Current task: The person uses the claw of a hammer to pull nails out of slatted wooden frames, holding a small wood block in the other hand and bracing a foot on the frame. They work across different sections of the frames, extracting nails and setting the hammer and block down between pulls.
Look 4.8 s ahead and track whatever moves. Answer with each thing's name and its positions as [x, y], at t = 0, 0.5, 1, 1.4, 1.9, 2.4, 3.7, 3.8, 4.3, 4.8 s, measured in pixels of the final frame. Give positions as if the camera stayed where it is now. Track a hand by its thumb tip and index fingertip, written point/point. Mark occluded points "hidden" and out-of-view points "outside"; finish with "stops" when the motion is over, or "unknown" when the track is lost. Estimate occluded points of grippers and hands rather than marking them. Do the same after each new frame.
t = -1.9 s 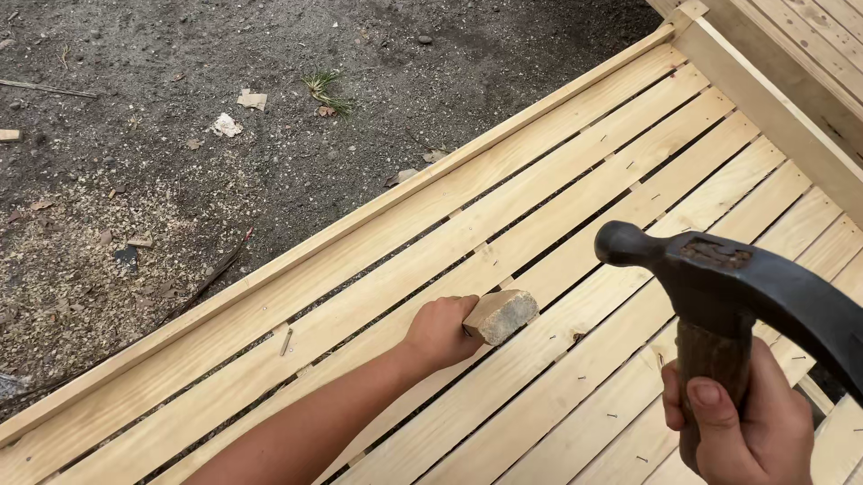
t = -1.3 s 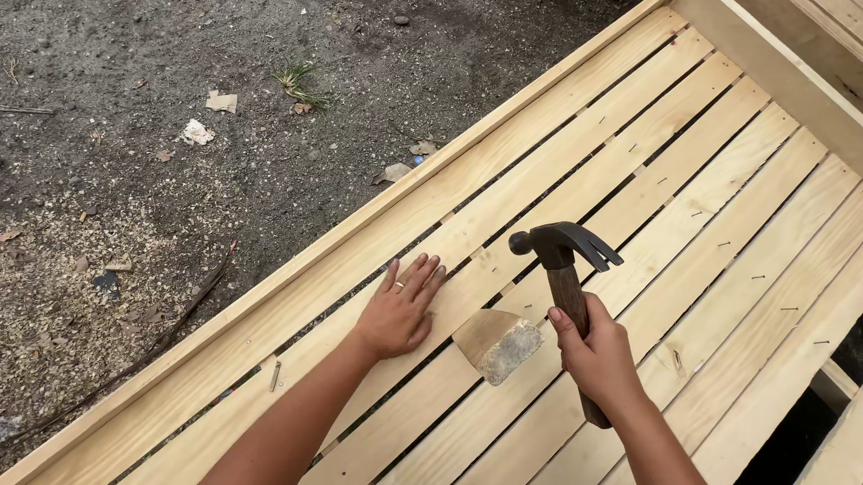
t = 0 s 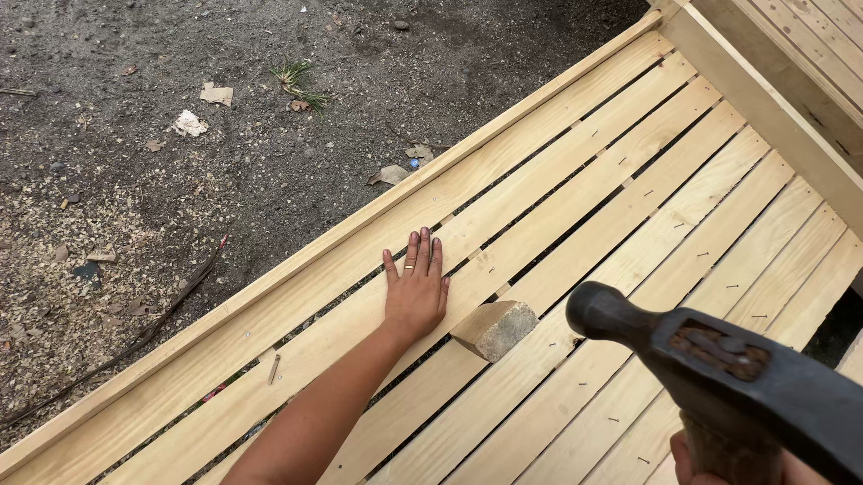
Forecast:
claw hammer with wooden handle: [721, 397] [672, 329] [638, 340] [709, 251] [533, 306] [529, 318] [588, 358] [581, 351] [587, 353] [610, 361]
wedge-shaped wood block: [492, 330] [492, 330] [492, 330] [492, 330] [492, 330] [492, 330] [510, 324] [515, 295] [524, 197] [536, 390]
left hand: [444, 278]/[433, 241] [445, 276]/[429, 237] [439, 274]/[427, 238] [433, 278]/[424, 241] [431, 281]/[420, 243] [429, 278]/[418, 240] [464, 327]/[490, 294] [469, 318]/[491, 287] [508, 196]/[506, 183] [493, 376]/[510, 331]
right hand: [684, 458]/[705, 402] [671, 395]/[678, 384] [635, 388]/[642, 394] [677, 309]/[667, 289] [527, 326]/[537, 336] [520, 330]/[531, 344] [581, 361]/[567, 376] [574, 356]/[561, 372] [582, 362]/[566, 374] [603, 368]/[589, 382]

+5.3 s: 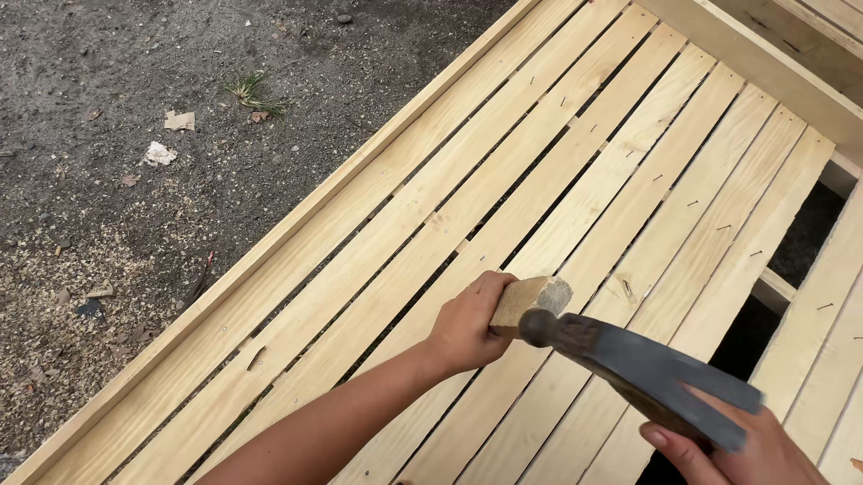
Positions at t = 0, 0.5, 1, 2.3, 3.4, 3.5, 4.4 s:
claw hammer with wooden handle: [634, 377] [635, 346] [710, 402] [518, 279] [614, 290] [620, 301] [679, 475]
wedge-shaped wood block: [526, 304] [500, 317] [492, 330] [487, 318] [468, 374] [474, 390] [568, 363]
left hand: [510, 329]/[511, 287] [497, 336]/[494, 280] [484, 349]/[473, 291] [479, 337]/[474, 294] [478, 371]/[498, 331] [480, 388]/[500, 347] [544, 377]/[526, 315]
right hand: [663, 419]/[662, 389] [636, 391]/[633, 356] [649, 413]/[654, 361] [517, 300]/[527, 298] [611, 304]/[598, 318] [614, 318]/[606, 330] [697, 480]/[709, 432]

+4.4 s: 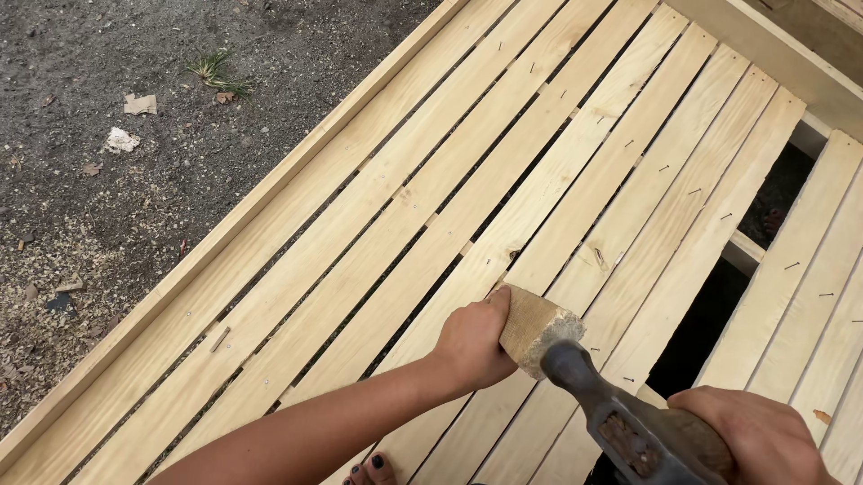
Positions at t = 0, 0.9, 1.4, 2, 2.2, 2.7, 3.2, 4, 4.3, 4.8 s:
claw hammer with wooden handle: [647, 434] [692, 439] [728, 271] [614, 246] [528, 291] [540, 256] [509, 232] [594, 249] [600, 261] [679, 295]
wedge-shaped wood block: [537, 330] [528, 344] [514, 336] [513, 342] [506, 332] [458, 312] [417, 292] [391, 280] [432, 357] [466, 359]
left hand: [518, 347]/[501, 288] [502, 357]/[488, 311] [490, 352]/[482, 319] [492, 356]/[480, 313] [493, 354]/[481, 320] [482, 333]/[463, 321] [456, 305]/[433, 290] [441, 294]/[416, 275] [470, 357]/[445, 338] [495, 362]/[481, 349]
right hand: [664, 437]/[676, 391] [708, 419]/[697, 389] [701, 326]/[696, 284] [586, 294]/[592, 271] [533, 323]/[545, 311] [531, 276]/[544, 269] [513, 255]/[522, 259] [592, 259]/[590, 275] [602, 273]/[597, 287] [694, 328]/[673, 321]

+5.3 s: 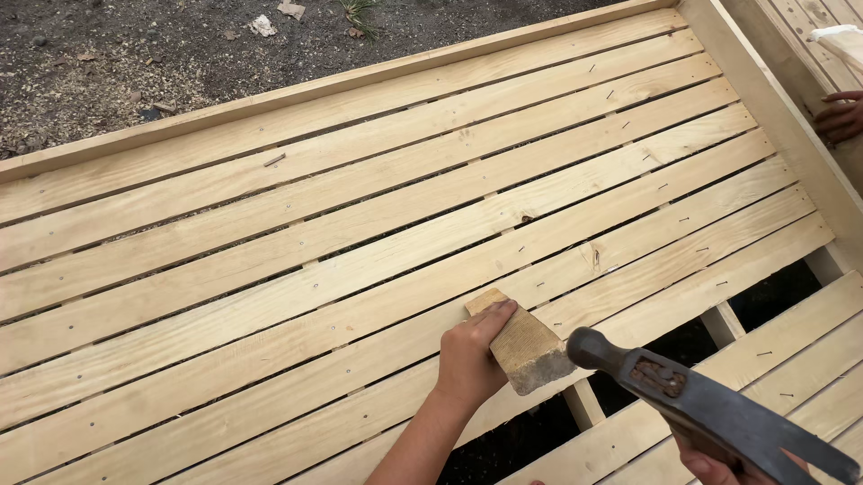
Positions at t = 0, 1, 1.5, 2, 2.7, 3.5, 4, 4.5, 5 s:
claw hammer with wooden handle: [694, 411] [675, 413] [618, 357] [613, 324] [556, 273] [634, 243] [604, 300] [630, 302] [678, 334]
wedge-shaped wood block: [520, 342] [510, 317] [498, 304] [493, 298] [474, 304] [470, 294] [460, 263] [545, 228] [500, 341]
left hand: [518, 340]/[515, 302] [505, 319]/[502, 284] [490, 314]/[498, 279] [480, 312]/[492, 279] [471, 311]/[483, 279] [479, 301]/[482, 275] [475, 288]/[463, 274] [539, 276]/[525, 264] [491, 349]/[500, 315]
right hand: [698, 429]/[702, 389] [638, 423]/[644, 390] [624, 406]/[632, 364] [614, 363]/[624, 362] [550, 292]/[560, 297] [595, 271]/[603, 260] [596, 303]/[590, 322] [626, 310]/[612, 323] [679, 364]/[661, 359]

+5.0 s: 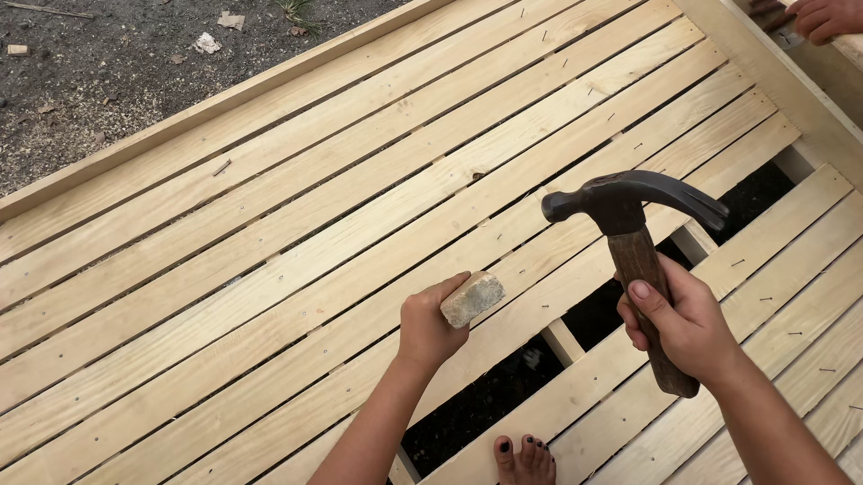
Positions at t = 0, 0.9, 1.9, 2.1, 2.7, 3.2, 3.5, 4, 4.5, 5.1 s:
claw hammer with wooden handle: [632, 256] [634, 249] [579, 237] [612, 231] [530, 257] [537, 268] [536, 267] [568, 267] [605, 284] [672, 267]
wedge-shaped wood block: [472, 299] [488, 296] [461, 297] [459, 299] [452, 286] [449, 283] [448, 290] [443, 277] [410, 267] [497, 304]
left hand: [465, 309]/[467, 275] [468, 312]/[475, 275] [463, 308]/[465, 275] [464, 308]/[465, 276] [470, 300]/[461, 265] [474, 296]/[474, 266] [472, 304]/[468, 266] [471, 292]/[466, 270] [470, 283]/[465, 249] [514, 316]/[512, 284]
right hand: [636, 284]/[623, 284] [632, 289]/[630, 297] [575, 264]/[584, 270] [567, 255]/[577, 241] [528, 277]/[548, 281] [536, 286]/[554, 290] [535, 286]/[552, 290] [566, 273]/[563, 289] [599, 285]/[589, 299] [557, 375]/[597, 350]

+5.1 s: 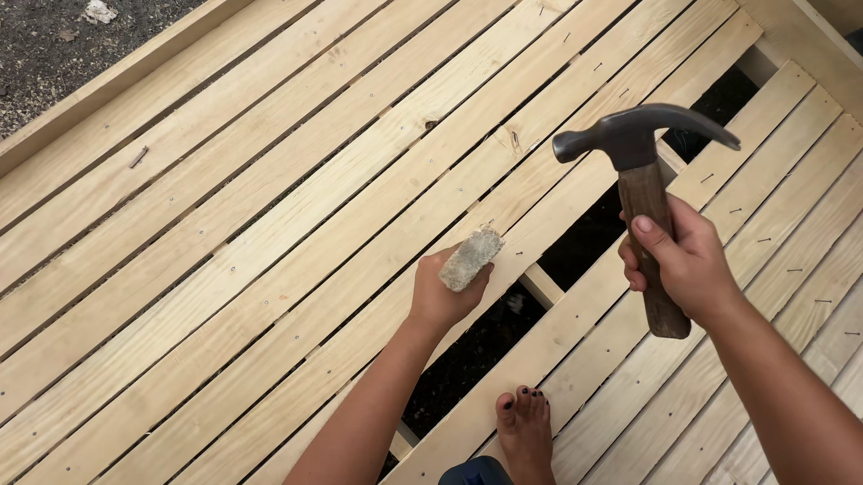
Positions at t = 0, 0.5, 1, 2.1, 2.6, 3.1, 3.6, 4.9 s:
claw hammer with wooden handle: [642, 193] [671, 208] [646, 176] [567, 206] [533, 239] [610, 263] [591, 295] [547, 283]
wedge-shaped wood block: [471, 259] [476, 268] [458, 276] [463, 292] [461, 281] [431, 337] [471, 338] [430, 264]
left hand: [489, 267]/[484, 235] [484, 274]/[486, 243] [483, 276]/[475, 265] [474, 288]/[476, 248] [481, 281]/[478, 250] [477, 304]/[467, 274] [494, 330]/[493, 300] [458, 285]/[446, 281]
right hand: [539, 320]/[575, 290] [506, 380]/[499, 354] [622, 224]/[625, 208] [555, 241]/[566, 238] [534, 253]/[546, 246] [601, 274]/[601, 291] [583, 317]/[597, 322] [542, 302]/[562, 303]

